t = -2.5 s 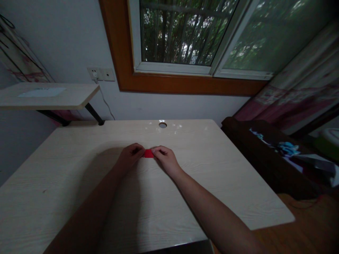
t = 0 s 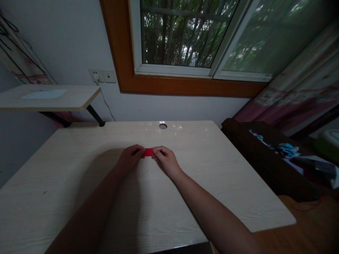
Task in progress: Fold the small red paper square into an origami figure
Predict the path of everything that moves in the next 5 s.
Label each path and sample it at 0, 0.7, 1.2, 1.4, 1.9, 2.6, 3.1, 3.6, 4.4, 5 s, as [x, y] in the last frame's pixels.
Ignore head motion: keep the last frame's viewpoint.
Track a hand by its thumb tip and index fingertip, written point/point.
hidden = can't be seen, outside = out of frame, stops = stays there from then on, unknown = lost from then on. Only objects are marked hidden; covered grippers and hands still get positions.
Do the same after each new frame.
left hand: [144, 150]/[144, 154] [144, 150]/[147, 151] [147, 152]/[147, 149] [147, 152]/[147, 148] [146, 151]/[146, 147] [145, 151]/[145, 148] stops

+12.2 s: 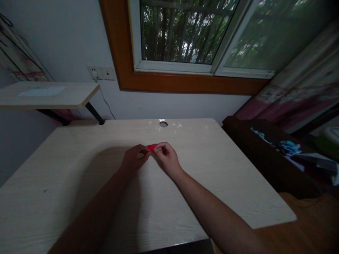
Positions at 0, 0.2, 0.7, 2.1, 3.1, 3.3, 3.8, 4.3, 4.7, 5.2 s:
left hand: [148, 153]/[148, 153] [149, 154]/[148, 153] [150, 154]/[147, 144] stops

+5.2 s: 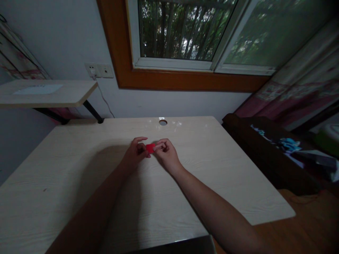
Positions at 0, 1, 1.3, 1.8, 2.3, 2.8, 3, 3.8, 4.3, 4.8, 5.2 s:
left hand: [150, 152]/[146, 140] [150, 152]/[148, 154] [150, 152]/[147, 155] [150, 151]/[147, 154] [148, 152]/[146, 154] [148, 150]/[148, 153] [150, 152]/[147, 155] [150, 154]/[147, 156] [150, 151]/[147, 155] stops

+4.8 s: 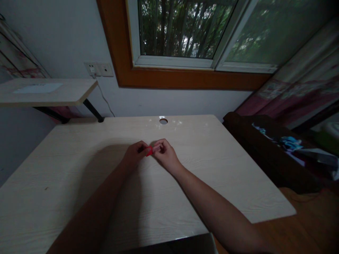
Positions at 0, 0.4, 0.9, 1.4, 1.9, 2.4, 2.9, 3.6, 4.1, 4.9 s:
left hand: [150, 150]/[148, 152] [150, 149]/[148, 152] [149, 147]/[148, 149] [149, 148]/[148, 150] [149, 149]/[148, 151] [148, 149]/[147, 152] [144, 146]/[144, 150] [146, 147]/[147, 151] [147, 147]/[147, 151] [149, 149]/[147, 152]
right hand: [153, 152]/[155, 147] [155, 150]/[157, 145] [153, 149]/[156, 142] [151, 152]/[154, 145] [153, 150]/[157, 143] [153, 150]/[157, 143] [158, 146]/[163, 140] [156, 147]/[158, 141] stops

